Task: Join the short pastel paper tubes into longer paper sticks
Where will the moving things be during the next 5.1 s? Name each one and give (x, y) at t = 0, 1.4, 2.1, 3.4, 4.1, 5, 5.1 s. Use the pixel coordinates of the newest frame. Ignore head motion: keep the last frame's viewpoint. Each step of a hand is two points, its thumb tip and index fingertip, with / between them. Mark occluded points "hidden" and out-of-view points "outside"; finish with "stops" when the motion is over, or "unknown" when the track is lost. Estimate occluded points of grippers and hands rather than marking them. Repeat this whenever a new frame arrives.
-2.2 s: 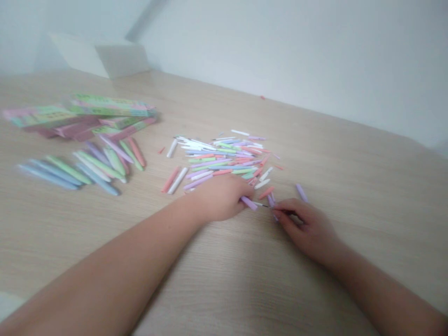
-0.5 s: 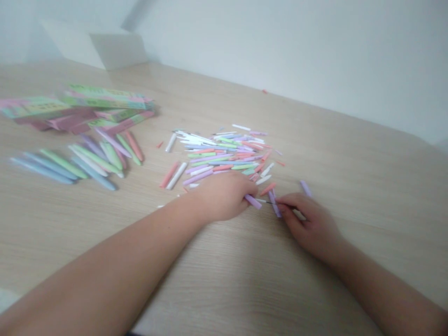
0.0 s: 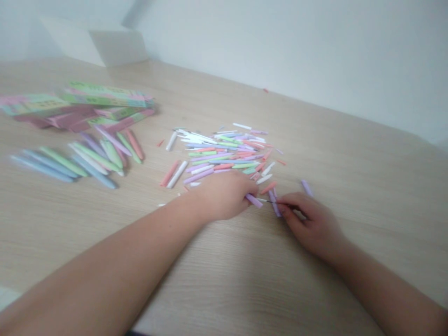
purple tube (pen barrel): (253, 201) (252, 190) (266, 199) (257, 193) (268, 196) stops
thin white refill stick: (267, 201) (285, 198) (281, 204) (271, 195) hidden hidden hidden
short purple tube end piece: (307, 188) (307, 188) (307, 188) (299, 205) (299, 206) (294, 207) (294, 207)
left hand: (249, 200)/(251, 203) (248, 190)/(248, 191) (280, 201)/(254, 205) (269, 198)/(257, 189) (273, 201)/(268, 191) (274, 205)/(271, 202) (273, 203)/(269, 200)
right hand: (282, 208)/(275, 204) (312, 206)/(309, 203) (286, 213)/(282, 205) (292, 205)/(282, 199) (288, 205)/(277, 199) (289, 202)/(285, 205) (287, 202)/(286, 205)

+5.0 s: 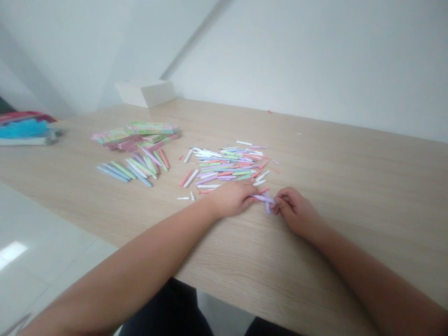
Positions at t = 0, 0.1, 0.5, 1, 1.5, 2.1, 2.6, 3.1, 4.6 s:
right hand: (276, 200)/(273, 203) (274, 201)/(274, 204) (275, 201)/(274, 201) (275, 206)/(273, 202) (277, 204)/(277, 211) (277, 203)/(279, 214) (275, 204)/(275, 209) (277, 202)/(277, 213) (274, 206)/(274, 209)

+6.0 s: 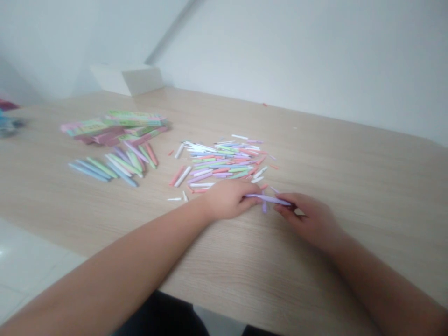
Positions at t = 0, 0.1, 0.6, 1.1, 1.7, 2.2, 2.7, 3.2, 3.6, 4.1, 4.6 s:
short purple tube end piece: (281, 202) (280, 201) (276, 204) (274, 205) (274, 199) (277, 198) (274, 206) (275, 205) (274, 199) (270, 201) (279, 199)
left hand: (260, 201)/(263, 199) (259, 201)/(262, 199) (258, 203)/(260, 203) (257, 205)/(258, 203) (262, 204)/(262, 194) (257, 198)/(255, 197) (261, 204)/(261, 204) (260, 203)/(260, 203) (253, 197)/(251, 198) (254, 202)/(255, 202) (254, 197)/(256, 196)
right hand: (279, 206)/(274, 201) (281, 207)/(276, 202) (279, 209)/(271, 208) (273, 210)/(269, 212) (273, 205)/(266, 201) (274, 203)/(269, 196) (267, 209)/(264, 205) (269, 209)/(266, 206) (278, 205)/(272, 201) (271, 205)/(265, 203) (276, 205)/(270, 196)

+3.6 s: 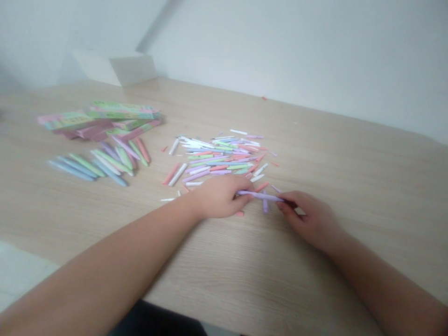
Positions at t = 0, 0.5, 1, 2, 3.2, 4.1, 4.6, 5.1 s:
left hand: (254, 198)/(252, 198) (256, 202)/(256, 202) (256, 197)/(257, 195) (261, 200)/(265, 199) (257, 197)/(255, 200) (260, 193)/(261, 192) (257, 189)/(258, 191) (256, 190)/(257, 190)
right hand: (280, 205)/(274, 201) (273, 205)/(266, 203) (278, 205)/(272, 196) (272, 202)/(269, 205) (275, 200)/(272, 201) (272, 207)/(265, 201) (272, 208)/(272, 210) (274, 207)/(269, 204)

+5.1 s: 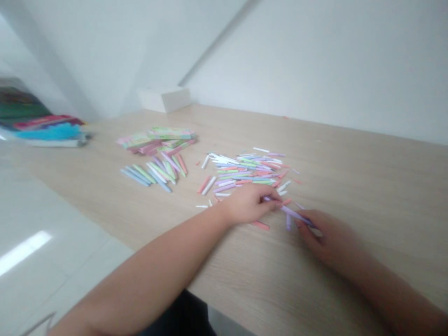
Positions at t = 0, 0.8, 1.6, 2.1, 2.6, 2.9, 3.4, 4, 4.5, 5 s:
purple tube (pen barrel): (281, 206) (275, 200) (188, 178) (149, 168) stops
short purple tube end piece: (302, 219) (293, 214) hidden hidden hidden hidden hidden hidden hidden hidden
left hand: (281, 205)/(281, 205) (262, 196)/(264, 192) (166, 153)/(169, 148) (260, 200)/(254, 176) (252, 192)/(251, 188) (247, 192)/(249, 189) (250, 192)/(248, 189) (249, 192)/(249, 190) stops
right hand: (299, 224)/(293, 221) (297, 222)/(290, 212) (294, 216)/(290, 202) (296, 161)/(299, 157) (261, 153)/(260, 151) (260, 162)/(257, 160) (245, 152)/(243, 151) (231, 148)/(227, 149) (228, 156)/(229, 158) (230, 153)/(229, 154)

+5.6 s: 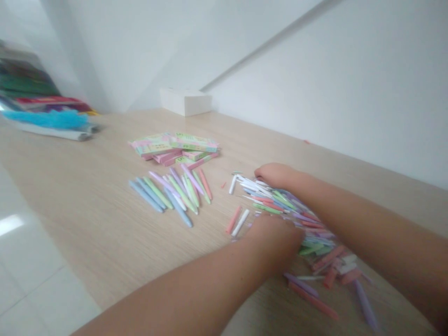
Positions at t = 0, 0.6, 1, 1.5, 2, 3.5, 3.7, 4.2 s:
small thin purple clip: hidden hidden (335, 207) (382, 301) (374, 304) (364, 314) (362, 314) outside
tapered purple tube: (302, 285) (302, 285) (302, 285) (302, 285) (302, 285) hidden hidden outside
left hand: (294, 248)/(295, 244) (292, 240)/(294, 237) (292, 240)/(291, 236) (295, 238)/(299, 236) (306, 249)/(290, 248) (366, 316)/(360, 318) (365, 318)/(361, 315) outside
right hand: (258, 180)/(260, 182) (278, 175)/(276, 176) (339, 214)/(330, 209) (390, 312)/(376, 309) (378, 313)/(367, 308) (379, 332)/(363, 318) (378, 332)/(361, 320) outside/(366, 334)

